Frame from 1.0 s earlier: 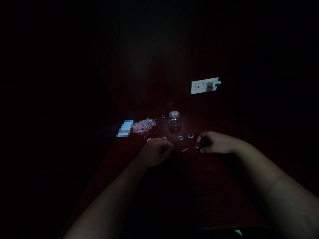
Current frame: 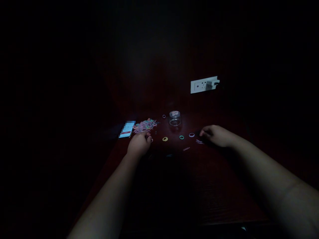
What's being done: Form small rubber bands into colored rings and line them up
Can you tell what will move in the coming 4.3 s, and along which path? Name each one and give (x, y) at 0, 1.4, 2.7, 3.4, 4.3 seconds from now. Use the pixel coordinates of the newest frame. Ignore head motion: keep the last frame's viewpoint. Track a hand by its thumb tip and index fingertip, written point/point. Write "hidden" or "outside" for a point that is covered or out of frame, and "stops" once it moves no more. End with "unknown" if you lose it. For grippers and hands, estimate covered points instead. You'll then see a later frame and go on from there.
small purple rubber band: (199, 141) (200, 137) (185, 135) (195, 144) (188, 148)
left hand: (151, 137)/(150, 137) (153, 138)/(152, 138) (182, 142)/(184, 145) (179, 149)/(178, 151) (186, 149)/(185, 150)
right hand: (203, 135)/(201, 137) (201, 139)/(201, 139) (186, 135)/(188, 139) (199, 146)/(199, 146) (191, 148)/(190, 150)

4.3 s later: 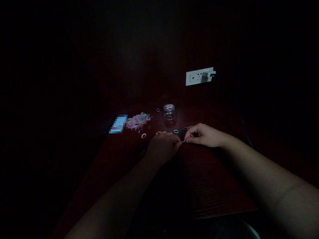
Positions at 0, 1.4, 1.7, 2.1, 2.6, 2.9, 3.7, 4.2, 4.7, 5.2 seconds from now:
small purple rubber band: (182, 142) (191, 140) (191, 140) hidden hidden hidden hidden hidden hidden hidden
left hand: (180, 143)/(180, 145) (138, 128)/(138, 131) (133, 133)/(135, 130) (140, 134)/(139, 131) (136, 131)/(136, 133) (136, 130)/(136, 133) (139, 131)/(139, 133) stops
right hand: (186, 142)/(185, 144) (205, 136)/(206, 137) (197, 134)/(201, 133) (188, 138)/(199, 137) (185, 139)/(197, 139) (186, 136)/(197, 136) (186, 133)/(197, 134) stops

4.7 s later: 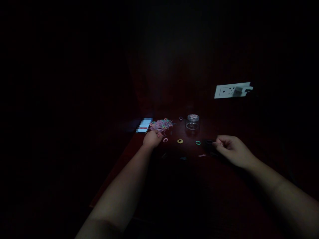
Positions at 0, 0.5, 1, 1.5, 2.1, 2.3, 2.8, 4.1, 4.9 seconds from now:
small purple rubber band: hidden hidden hidden hidden hidden hidden hidden (158, 129) (190, 144)
left hand: (161, 137)/(161, 137) (162, 135)/(161, 138) (162, 135)/(160, 137) (155, 130)/(157, 129) (157, 133)/(157, 128) (157, 133)/(157, 128) (158, 134)/(159, 130) (158, 129)/(159, 128) (187, 144)/(187, 143)
right hand: (212, 145)/(224, 150) (211, 145)/(223, 150) (211, 146)/(223, 151) (211, 146)/(223, 150) (210, 147)/(223, 151) (210, 147)/(222, 151) (210, 147)/(221, 151) (211, 147)/(222, 152) (219, 135)/(221, 139)

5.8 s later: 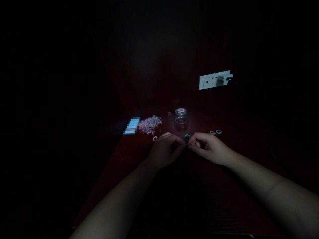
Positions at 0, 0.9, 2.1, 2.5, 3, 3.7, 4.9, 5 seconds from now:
small purple rubber band: (187, 145) (187, 145) (188, 147) (188, 147) (188, 146) (198, 136) (202, 144) (202, 144)
right hand: (189, 147)/(190, 148) (190, 145)/(190, 148) (190, 147)/(190, 150) (191, 146)/(192, 149) (191, 146)/(192, 149) (200, 139)/(200, 141) (205, 145)/(204, 146) (205, 145)/(203, 146)

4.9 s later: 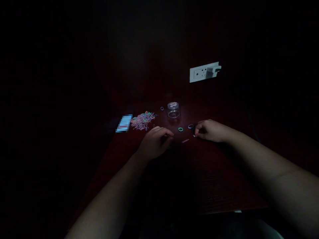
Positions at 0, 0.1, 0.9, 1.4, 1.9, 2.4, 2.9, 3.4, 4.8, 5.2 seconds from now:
small pinkish-purple rubber band: hidden hidden hidden hidden hidden hidden hidden (153, 128) (180, 132) (182, 135)
left hand: (172, 138)/(173, 136) (172, 138)/(173, 136) (162, 130)/(164, 130) (138, 131)/(139, 128) (141, 129)/(145, 128) (142, 130)/(147, 125) (145, 129)/(148, 125) (152, 130)/(155, 127) (179, 134)/(182, 134) (177, 135)/(182, 135)
right hand: (197, 136)/(196, 137) (197, 136)/(196, 137) (201, 120)/(198, 123) (200, 117)/(200, 122) (198, 119)/(200, 123) (198, 120)/(199, 124) (197, 120)/(199, 124) (196, 121)/(198, 125) (182, 135)/(182, 135) (181, 135)/(183, 138)

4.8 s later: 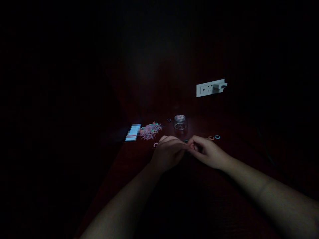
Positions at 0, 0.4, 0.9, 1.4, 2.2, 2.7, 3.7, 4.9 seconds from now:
left hand: (186, 149)/(189, 149) (184, 149)/(189, 150) (186, 152)/(185, 151) (185, 153)/(185, 152) (185, 154)/(185, 153) (186, 154)/(184, 152) (184, 154)/(184, 153) (185, 153)/(186, 152)

